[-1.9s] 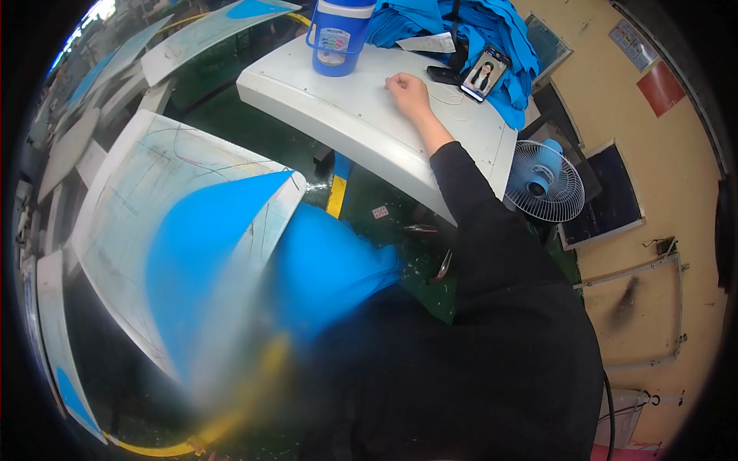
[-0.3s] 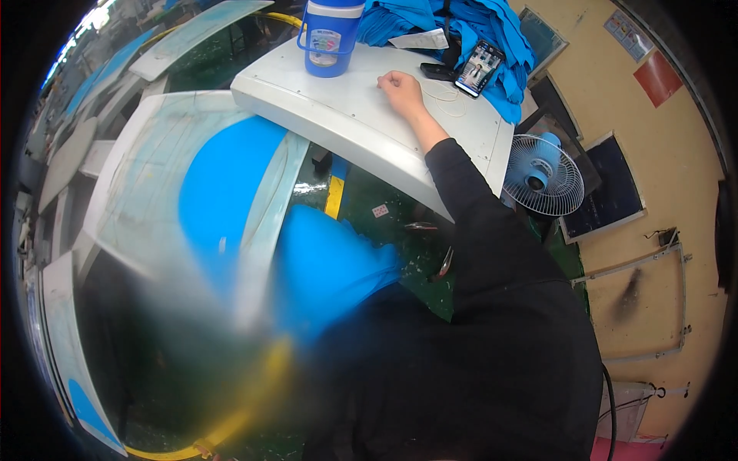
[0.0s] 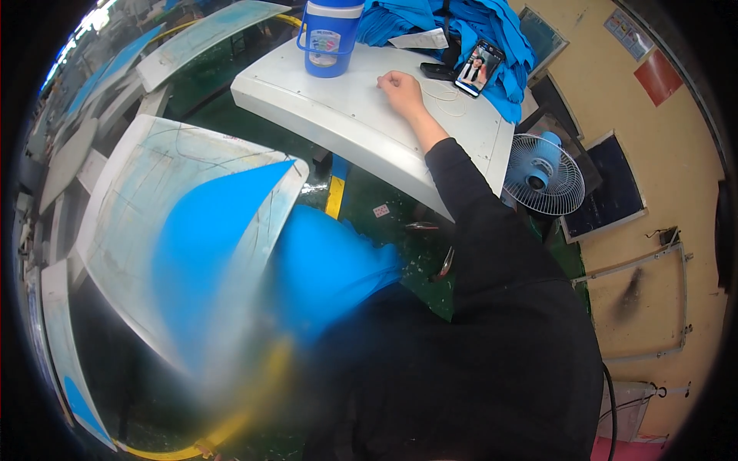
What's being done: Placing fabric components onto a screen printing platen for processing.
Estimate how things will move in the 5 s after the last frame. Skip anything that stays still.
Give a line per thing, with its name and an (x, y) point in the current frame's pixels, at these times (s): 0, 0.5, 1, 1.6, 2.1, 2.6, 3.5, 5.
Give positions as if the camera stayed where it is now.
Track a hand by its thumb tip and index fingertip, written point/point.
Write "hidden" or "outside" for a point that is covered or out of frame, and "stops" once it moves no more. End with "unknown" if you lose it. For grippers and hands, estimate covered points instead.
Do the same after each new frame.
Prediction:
left hand: outside/(219, 456) outside/(227, 459) outside/(235, 458) outside/(235, 452) outside/(232, 452) outside/(228, 453) outside/(228, 457) outside
right hand: (378, 81)/(380, 87) (374, 79)/(375, 82) (366, 72)/(369, 72) (376, 69)/(382, 76) (378, 66)/(384, 74) (379, 66)/(384, 73) (375, 71)/(380, 78) (321, 152)/(323, 150)

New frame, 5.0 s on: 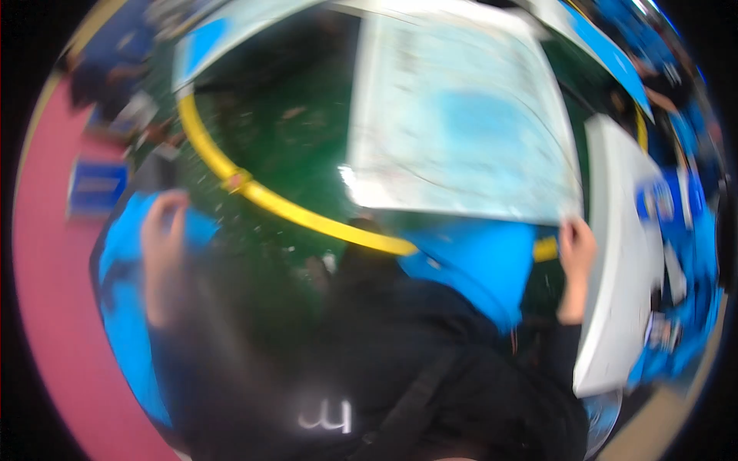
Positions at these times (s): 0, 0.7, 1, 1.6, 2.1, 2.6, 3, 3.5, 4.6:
blue curved fabric panel: (475, 263) (479, 257) (476, 257) (505, 247) (470, 265) (478, 277) (455, 248) (532, 188) (485, 89)
left hand: (183, 208)/(185, 202) (439, 228)/(432, 223) (431, 218)/(420, 215) (455, 196)/(461, 198) (357, 164)/(376, 165) (340, 204)/(345, 203) (329, 192)/(336, 179) (325, 147)/(327, 144) (353, 146)/(362, 124)
right hand: (568, 226)/(569, 226) (523, 293)/(526, 286) (522, 289)/(524, 283) (531, 287)/(539, 280) (512, 306)/(522, 301) (563, 300)/(563, 301) (541, 313)/(543, 315) (596, 275)/(593, 281) (549, 173)/(546, 158)

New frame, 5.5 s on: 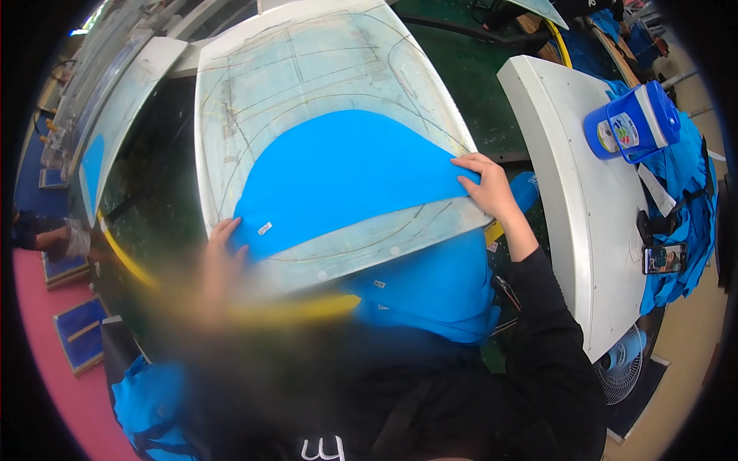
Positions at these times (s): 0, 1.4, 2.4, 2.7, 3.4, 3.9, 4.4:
blue curved fabric panel: (352, 175) (136, 150) stops
blue curved fabric panel: (429, 282) (487, 261) (617, 287) (632, 286) (467, 108) (457, 164) (459, 177)
left hand: (240, 253)/(235, 223) (442, 259)/(436, 258) (505, 303)/(506, 284) (538, 269)/(542, 266) (333, 120)/(330, 131) (352, 211)/(344, 194) (355, 234)/(348, 215)
right hand: (461, 180)/(455, 163) (521, 275)/(520, 276) (666, 279)/(659, 264) (647, 288)/(638, 271) (540, 86)/(531, 81) (520, 161)/(514, 154) (523, 184)/(519, 173)

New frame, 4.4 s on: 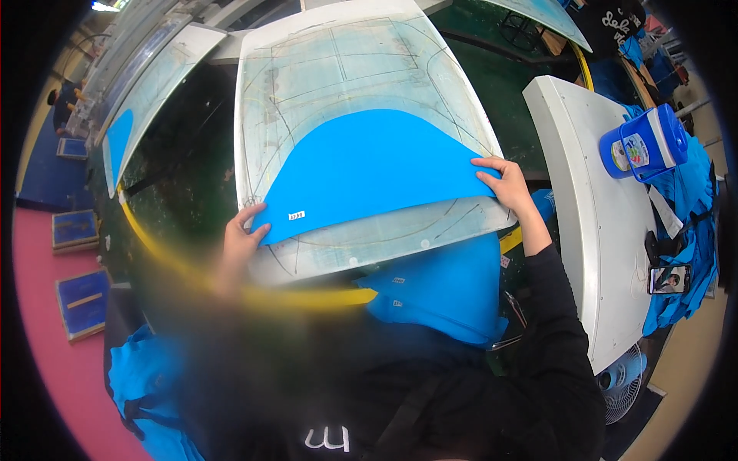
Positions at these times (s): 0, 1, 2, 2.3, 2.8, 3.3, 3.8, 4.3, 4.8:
blue curved fabric panel: (375, 165) (376, 170) (390, 160) stops
blue curved fabric panel: (444, 286) (444, 286) (444, 286) (485, 305) (484, 306) (495, 316) (569, 372) (576, 371) (559, 355)
left hand: (269, 228)/(266, 208) (265, 237)/(266, 212) (394, 275)/(395, 262) (391, 257)/(388, 259) (373, 251)/(373, 248) (379, 260)/(377, 248) (423, 272)/(408, 242) (410, 272)/(402, 264) (383, 262)/(379, 269)
right hand: (480, 178)/(474, 165) (487, 180)/(481, 169) (493, 287)/(490, 283) (492, 299)/(487, 296) (494, 301)/(496, 307) (502, 305)/(504, 301) (572, 336)/(558, 331) (603, 331)/(591, 327) (597, 310)/(586, 307)

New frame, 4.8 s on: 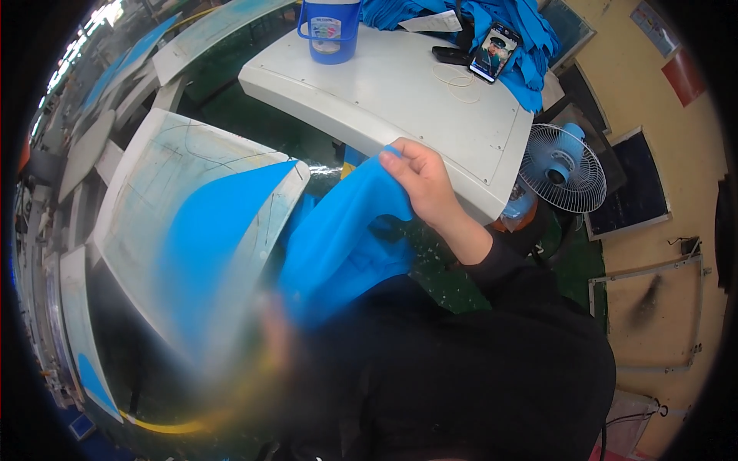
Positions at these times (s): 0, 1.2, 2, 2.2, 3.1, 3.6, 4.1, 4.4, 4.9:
blue curved fabric panel: (340, 236) (320, 209) (306, 250) (300, 248) (322, 202) (325, 195) stops
left hand: (277, 297)/(284, 304) (257, 303)/(270, 310) (264, 318)/(273, 322) (259, 323)/(263, 318) (278, 277)/(296, 274) (351, 262)/(353, 269) (350, 261)/(355, 266) (348, 260)/(353, 267) (342, 264)/(350, 262)
right hand: (384, 158)/(377, 168) (371, 91)/(358, 101) (285, 190)/(282, 197) (289, 178)/(280, 188) (330, 116)/(331, 117) (344, 108)/(341, 114) stops

